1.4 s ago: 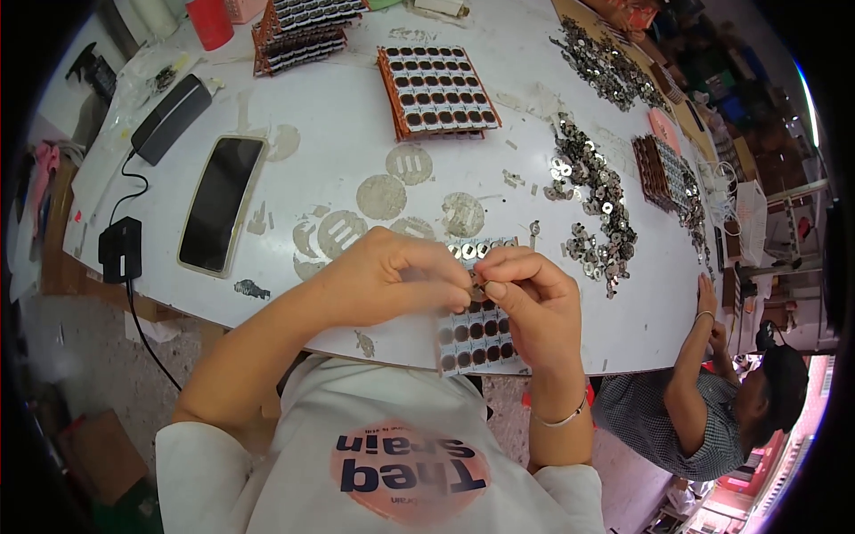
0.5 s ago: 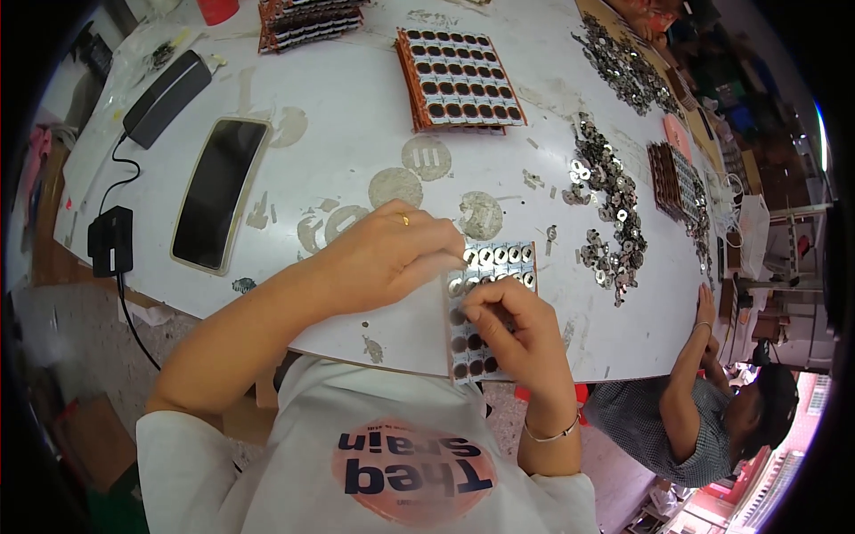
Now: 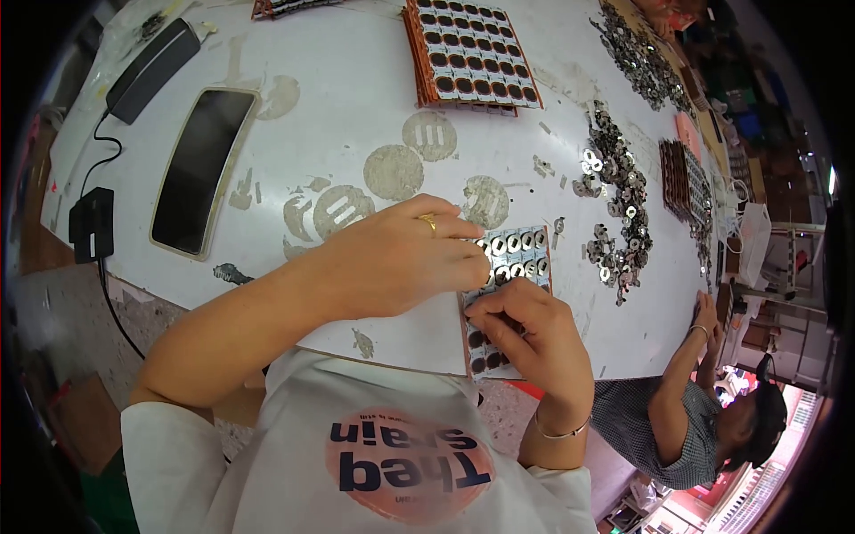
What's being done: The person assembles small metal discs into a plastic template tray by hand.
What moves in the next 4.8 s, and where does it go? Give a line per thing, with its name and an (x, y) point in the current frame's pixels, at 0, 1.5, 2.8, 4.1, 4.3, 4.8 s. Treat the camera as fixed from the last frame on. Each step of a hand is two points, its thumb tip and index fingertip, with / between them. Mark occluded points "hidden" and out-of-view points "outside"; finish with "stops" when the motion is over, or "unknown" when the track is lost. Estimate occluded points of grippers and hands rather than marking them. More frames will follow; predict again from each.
left hand: (448, 274)/(474, 270) (448, 257)/(471, 245) (449, 385)/(445, 316) (447, 377)/(472, 309) stops
right hand: (483, 322)/(478, 313) (458, 315)/(475, 299) (479, 322)/(492, 304) (518, 320)/(510, 301) (505, 312)/(506, 301) (494, 306)/(500, 293)

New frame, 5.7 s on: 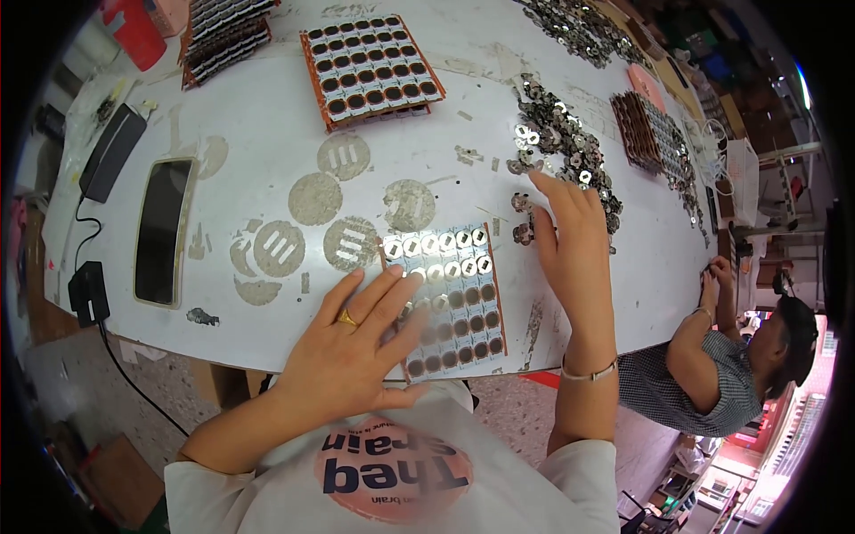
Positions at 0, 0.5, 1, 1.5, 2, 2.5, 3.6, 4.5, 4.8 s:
small metal disc: hidden (487, 227) (447, 300) stops
small metal disc: hidden hidden hidden hidden hidden (498, 271) (465, 294) stops
left hand: (417, 388)/(414, 318) (416, 385)/(430, 321) (416, 385)/(429, 323) (419, 383)/(429, 322) (421, 383)/(429, 322) (431, 379)/(433, 316) (435, 374)/(439, 312) stops
right hand: (539, 211)/(533, 171) (499, 253)/(488, 221) (457, 312)/(449, 278) (462, 312)/(468, 298) (528, 205)/(520, 181) (498, 280)/(493, 258) (480, 296)/(475, 289) (471, 307)/(479, 293) (500, 301)/(500, 280)

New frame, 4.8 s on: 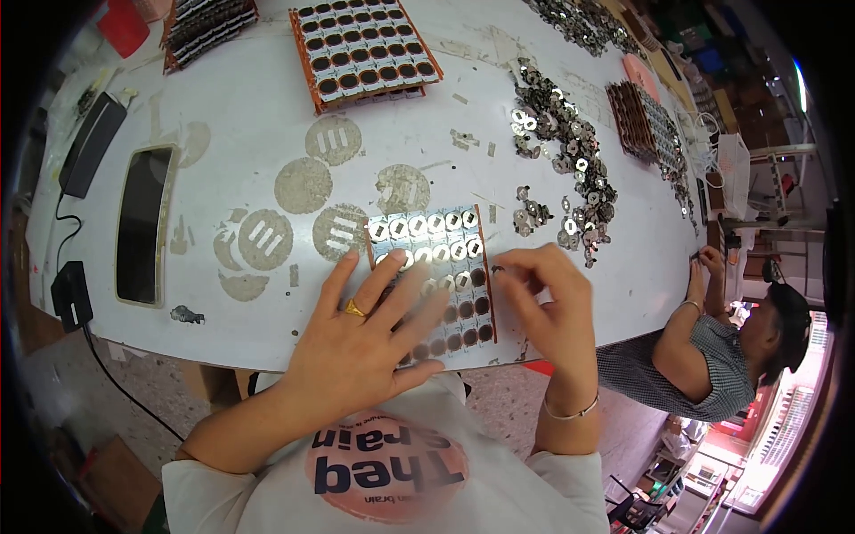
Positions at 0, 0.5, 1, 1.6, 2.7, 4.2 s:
orange-edged plastic template tray: (433, 284) (433, 284) (446, 292) stops
small metal disc: hidden hidden (465, 303) (484, 279) stops
left hand: (428, 366)/(438, 300) (426, 363)/(438, 298) (442, 324)/(428, 308) (437, 344)/(450, 301) (436, 339)/(446, 295) (438, 337)/(436, 298)
right hand: (497, 291)/(498, 270) (509, 294)/(499, 253) (468, 311)/(461, 291) (494, 281)/(489, 269) (530, 258)/(530, 233) (462, 275)/(468, 250)

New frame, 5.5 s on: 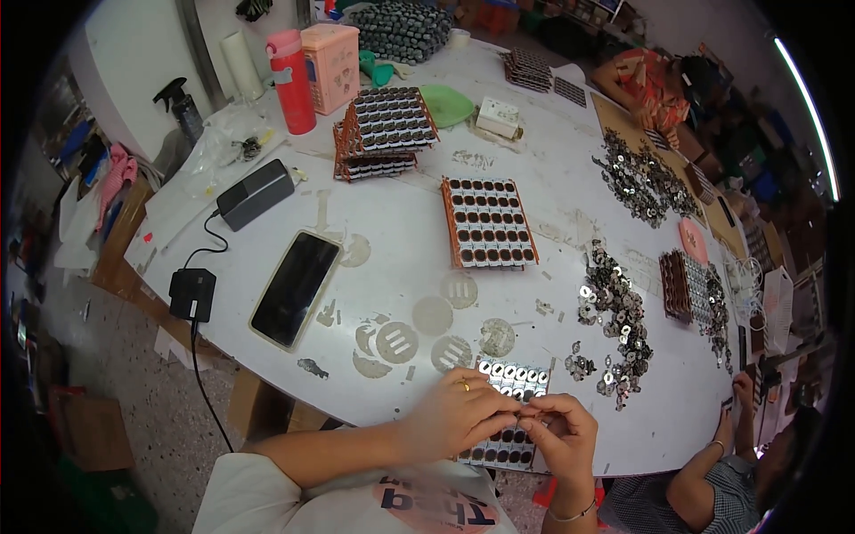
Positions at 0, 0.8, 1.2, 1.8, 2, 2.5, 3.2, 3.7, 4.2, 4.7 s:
small metal disc: (522, 410) (537, 394) (516, 397) (523, 399) (523, 399) (530, 378) hidden hidden hidden hidden
small metal disc: hidden hidden hidden hidden hidden hidden (538, 368) (517, 378) (515, 392) (520, 391)
left hand: (508, 424)/(509, 408) (494, 439)/(506, 409) (486, 461)/(502, 414) (473, 476)/(497, 423) (475, 475)/(498, 421) (488, 446)/(510, 393) (528, 374)/(530, 378) (506, 384)/(503, 376) (504, 406)/(500, 389) (488, 405)/(494, 391)
right hand: (520, 424)/(527, 406) (539, 398)/(538, 392) (522, 407)/(525, 399) (520, 411)/(528, 398) (524, 411)/(528, 394) (579, 346)/(578, 338) (541, 364)/(548, 361) (519, 386)/(520, 369) (518, 400)/(515, 389) (526, 398)/(527, 392)

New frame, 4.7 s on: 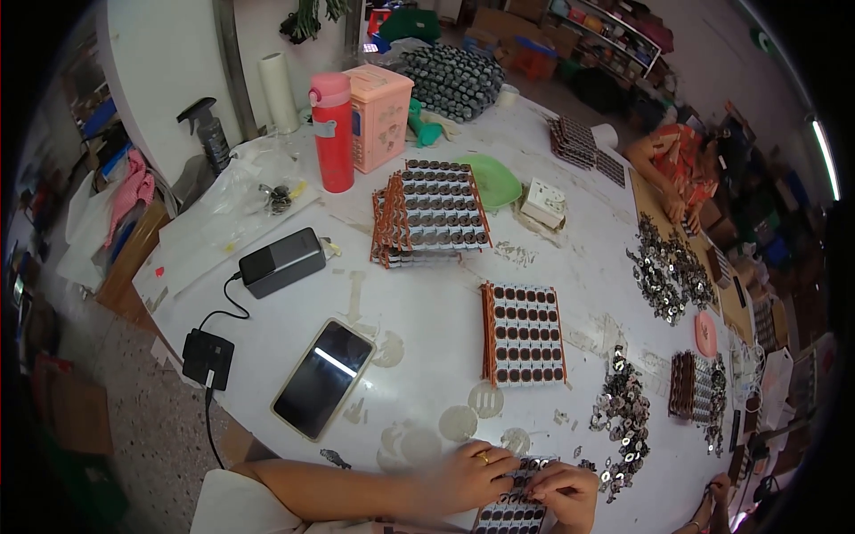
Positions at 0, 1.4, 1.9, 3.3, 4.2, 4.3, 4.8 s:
small metal disc: (526, 489) (502, 501) (485, 504) hidden hidden hidden hidden
small metal disc: hidden hidden hidden (575, 449) (495, 503) stops
left hand: (494, 494)/(502, 483) (487, 487)/(515, 464) (486, 489)/(510, 469) (484, 505)/(507, 467) (475, 505)/(480, 501) stops
right hand: (531, 495)/(532, 490) (509, 504)/(510, 497) (488, 511)/(493, 504) (578, 458)/(584, 444) (494, 511)/(499, 502) stops

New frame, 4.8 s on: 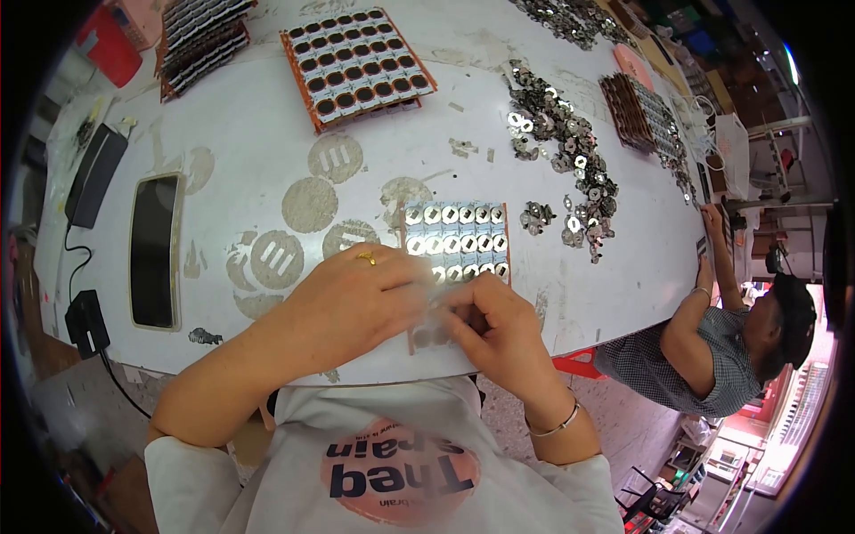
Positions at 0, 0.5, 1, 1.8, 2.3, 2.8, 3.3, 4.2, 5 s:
small metal disc: hidden hidden hidden (447, 287) (450, 300) (454, 305) hidden hidden hidden
left hand: (411, 323)/(412, 308) (404, 321)/(437, 308) (403, 315)/(433, 302) (403, 316)/(429, 308) (408, 322)/(431, 316) (406, 326)/(437, 312) (420, 337)/(452, 300) (410, 333)/(441, 302) (411, 322)/(455, 302)
right hand: (440, 315)/(449, 300) (539, 230)/(534, 198) (530, 229)/(518, 196) (455, 303)/(450, 281) (454, 312)/(460, 298) (468, 316)/(469, 295) (513, 236)/(506, 210) (470, 311)/(464, 291) (531, 228)/(533, 212)

